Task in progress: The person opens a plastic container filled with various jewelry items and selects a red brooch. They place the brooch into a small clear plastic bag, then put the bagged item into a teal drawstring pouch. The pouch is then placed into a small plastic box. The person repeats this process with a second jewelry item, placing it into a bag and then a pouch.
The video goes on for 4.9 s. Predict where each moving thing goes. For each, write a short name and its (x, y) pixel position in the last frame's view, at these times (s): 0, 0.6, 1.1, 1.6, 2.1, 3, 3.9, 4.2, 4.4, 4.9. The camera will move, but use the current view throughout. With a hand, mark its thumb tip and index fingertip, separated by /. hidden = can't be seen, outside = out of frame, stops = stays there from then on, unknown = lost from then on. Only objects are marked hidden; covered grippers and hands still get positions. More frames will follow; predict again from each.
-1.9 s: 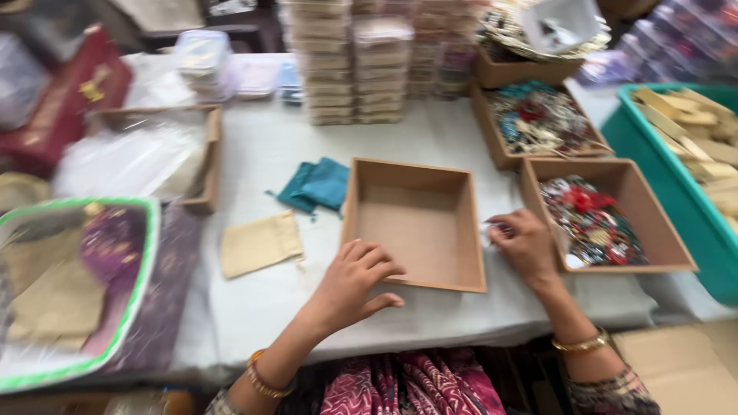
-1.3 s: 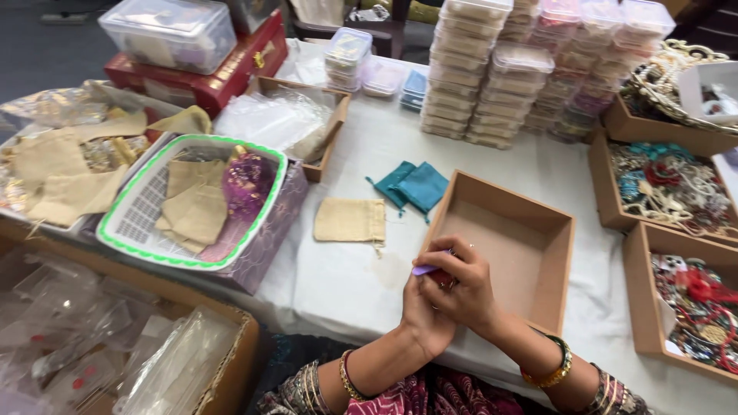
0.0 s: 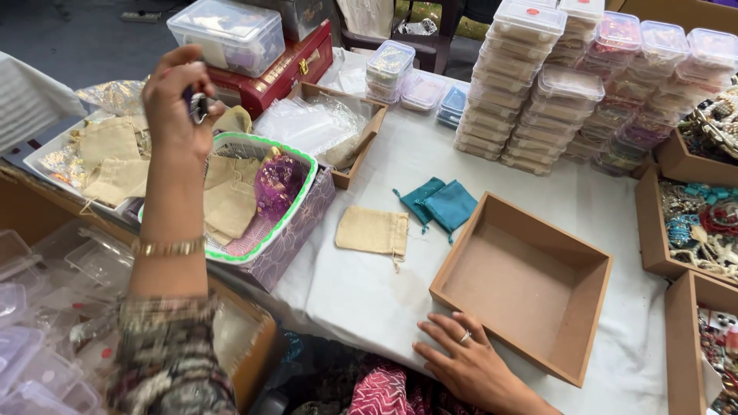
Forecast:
empty brown wooden tray: (525, 286) (525, 286) (525, 286) (525, 286) (525, 286) (525, 286) (525, 286) (567, 281) (661, 246) (634, 307)
clear plastic jewelry container with hinged lid: (227, 36) (227, 36) (227, 36) (228, 31) (219, 45) (221, 43) (490, 205) (496, 279) (512, 309) (499, 321)
round red brooch with metal ring: (198, 104) (227, 82) hidden hidden hidden hidden (400, 229) hidden hidden hidden
left hand: (188, 63)/(182, 51) (234, 64)/(234, 62) (230, 52)/(229, 37) (273, 56)/(256, 39) (218, 63)/(215, 55) (235, 68)/(229, 54) (432, 245)/(433, 183) (437, 319)/(454, 274) (443, 354)/(462, 318) (432, 360)/(458, 336)
right hand: (427, 368)/(417, 345) (433, 358)/(422, 354) (427, 357)/(429, 342) (428, 354)/(428, 340) (433, 360)/(424, 352) (430, 357)/(424, 351) (504, 361)/(520, 321) (545, 346)/(560, 351) (707, 376)/(703, 374) (698, 412)/(693, 414)

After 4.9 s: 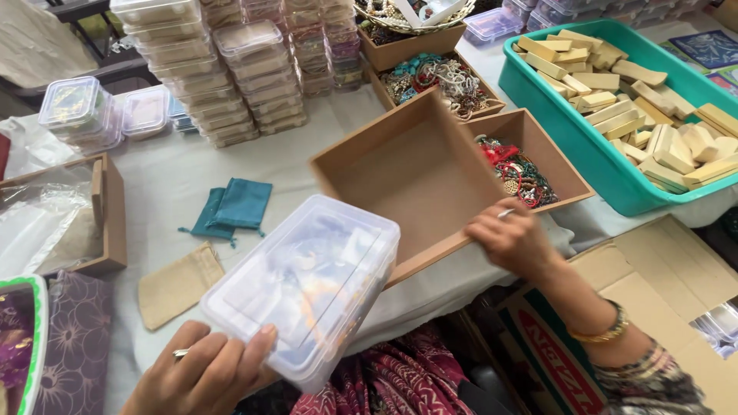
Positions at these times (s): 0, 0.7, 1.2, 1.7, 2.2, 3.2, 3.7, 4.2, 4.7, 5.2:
empty brown wooden tray: (409, 184) (384, 196) (374, 192) stops
clear plastic jewelry container with hinged lid: (304, 288) (268, 305) (253, 297) (253, 297) (254, 295) (255, 290) (240, 291) (243, 291) (227, 305) (242, 294)
round red brooch with metal ring: hidden hidden hidden (196, 385) (180, 315) (184, 331) (178, 378) (160, 372) (136, 363) (224, 305)
lilac keychain charm: hidden hidden hidden hidden hidden (186, 341) hidden hidden hidden (247, 307)
left hand: (272, 370)/(271, 335) (213, 353)/(225, 337) (175, 346)/(183, 321) (183, 349)/(193, 337) (188, 294)/(190, 280) (180, 294)/(190, 280) (202, 356)/(175, 344) (209, 359)/(209, 348) (166, 345)/(158, 330) (192, 282)/(204, 272)
right hand: (474, 229)/(472, 233) (437, 231)/(434, 224) (348, 294)/(328, 266) (319, 331)/(306, 285) (285, 271)/(269, 236) (266, 240)/(265, 233) (293, 326)/(276, 310) (310, 322)/(285, 305) (277, 252)/(263, 247) (260, 183)/(239, 140)

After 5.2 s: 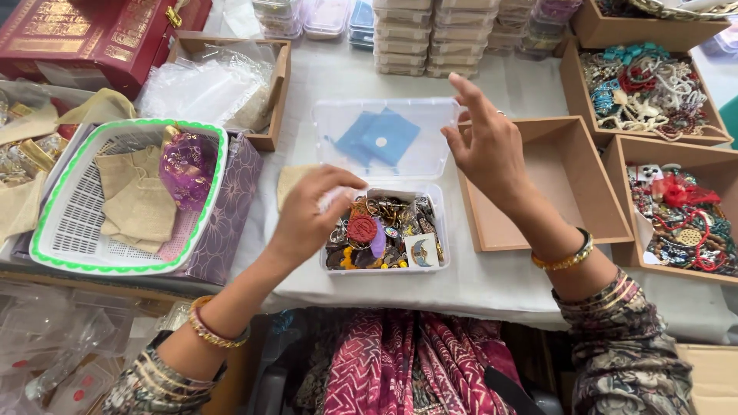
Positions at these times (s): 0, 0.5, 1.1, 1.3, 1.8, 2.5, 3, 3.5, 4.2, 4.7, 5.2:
left hand: (355, 197)/(365, 193) (331, 211)/(309, 173) (341, 210)/(318, 172) (340, 212)/(320, 173) (343, 212)/(328, 176) (332, 206)/(304, 168) (330, 195)/(318, 171) (319, 175)/(331, 174) (318, 173)/(333, 175) (315, 175)/(333, 183) (310, 176)/(324, 182)
right hand: (443, 129)/(454, 77) (435, 172)/(460, 125) (433, 223)/(415, 220) (425, 231)/(408, 222) (420, 202)/(408, 187) (434, 176)/(442, 128) (430, 194)/(439, 155) (421, 200)/(413, 191) (441, 196)/(449, 184) (432, 264)/(431, 238) (530, 251)/(533, 245)

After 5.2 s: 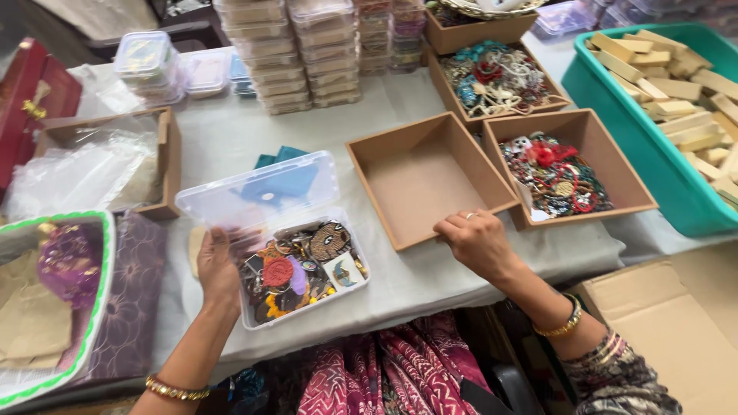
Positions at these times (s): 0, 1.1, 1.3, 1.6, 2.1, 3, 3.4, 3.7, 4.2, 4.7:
empty brown wooden tray: (429, 181) (586, 159) (585, 158) (603, 162) stops
clear plastic jewelry container with hinged lid: (301, 270) (357, 231) (384, 206) (403, 196) (412, 190) (608, 156) (605, 156) (613, 163) stops
round red brooch with metal ring: (277, 271) (340, 234) (368, 209) (385, 192) (397, 184) (583, 156) (576, 159) (576, 162) (569, 157) (436, 153)
lilac keychain charm: (297, 278) (360, 240) (387, 215) (402, 199) (413, 193) (614, 159) stops
round brown beaded eye ornament: (329, 241) (392, 209) (416, 187) (430, 177) (438, 171) (651, 140) (632, 148) stops
left hand: (219, 230)/(238, 232) (273, 174)/(288, 184) (311, 154)/(321, 160) (340, 140)/(351, 149) (354, 141)/(364, 148) (553, 91)/(555, 97) (548, 99)/(530, 50) (519, 110)/(508, 70) (413, 176)/(413, 161) (383, 159)/(406, 165)
right hand: (441, 240)/(442, 233) (595, 213)/(593, 207) (598, 216)/(589, 207) (515, 233)/(510, 213) (433, 220)/(440, 215) (648, 190)/(655, 187) (641, 181)/(637, 172) (583, 179)/(572, 151) (563, 162)/(565, 148) (445, 145)/(434, 132)

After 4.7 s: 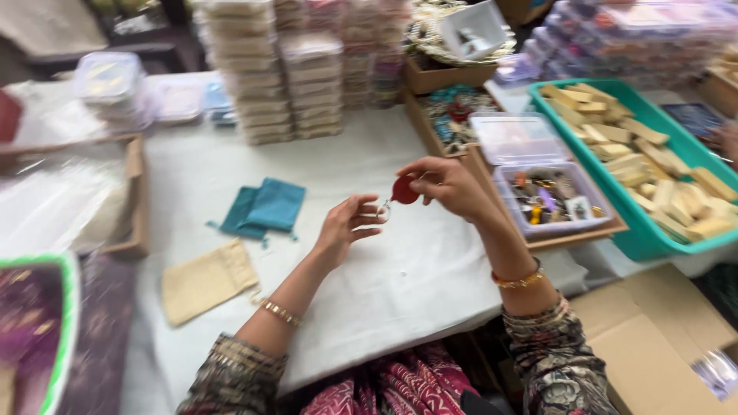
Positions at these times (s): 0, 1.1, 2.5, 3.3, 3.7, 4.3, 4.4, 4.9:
round red brooch with metal ring: (405, 189) (353, 195) (351, 216) (390, 185) (390, 182) (375, 203) (374, 206) (364, 202)
small clear plastic bag: hidden hidden (84, 171) (336, 194) (341, 199) (327, 192) stops
left hand: (354, 194)/(376, 199) (345, 205)/(348, 168) (84, 164)/(88, 166) (357, 217)/(354, 191) (371, 218)/(368, 209) (356, 201)/(354, 204) (354, 199)/(352, 203) (360, 199)/(355, 199)
right hand: (413, 182)/(402, 170) (353, 188)/(347, 182) (352, 212)/(345, 203) (391, 186)/(389, 176) (393, 177)/(391, 168) (376, 196)/(372, 188) (371, 202)/(370, 195) (368, 190)/(371, 190)

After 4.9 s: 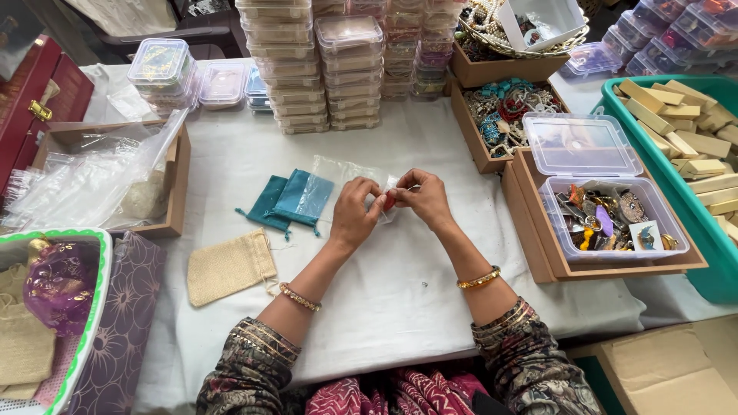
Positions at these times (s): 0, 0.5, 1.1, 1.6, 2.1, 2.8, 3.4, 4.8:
round red brooch with metal ring: (389, 199) (388, 201) (392, 219) (379, 203) (377, 194) (383, 198) (385, 198) (398, 192)
small clear plastic bag: (346, 189) (347, 197) (381, 187) (370, 174) (375, 205) (373, 189) (375, 183) (389, 197)
left hand: (383, 197)/(377, 197) (382, 211)/(386, 202) (372, 189)/(372, 184) (361, 179)/(362, 178) (355, 212)/(359, 200) (355, 200)/(337, 158) (355, 203)/(347, 151) (378, 213)/(384, 180)
right hand: (393, 188)/(397, 187) (416, 199)/(391, 173) (407, 170)/(408, 169) (395, 177)/(396, 178) (402, 211)/(392, 202) (398, 193)/(402, 170) (394, 198)/(393, 167) (401, 177)/(401, 164)

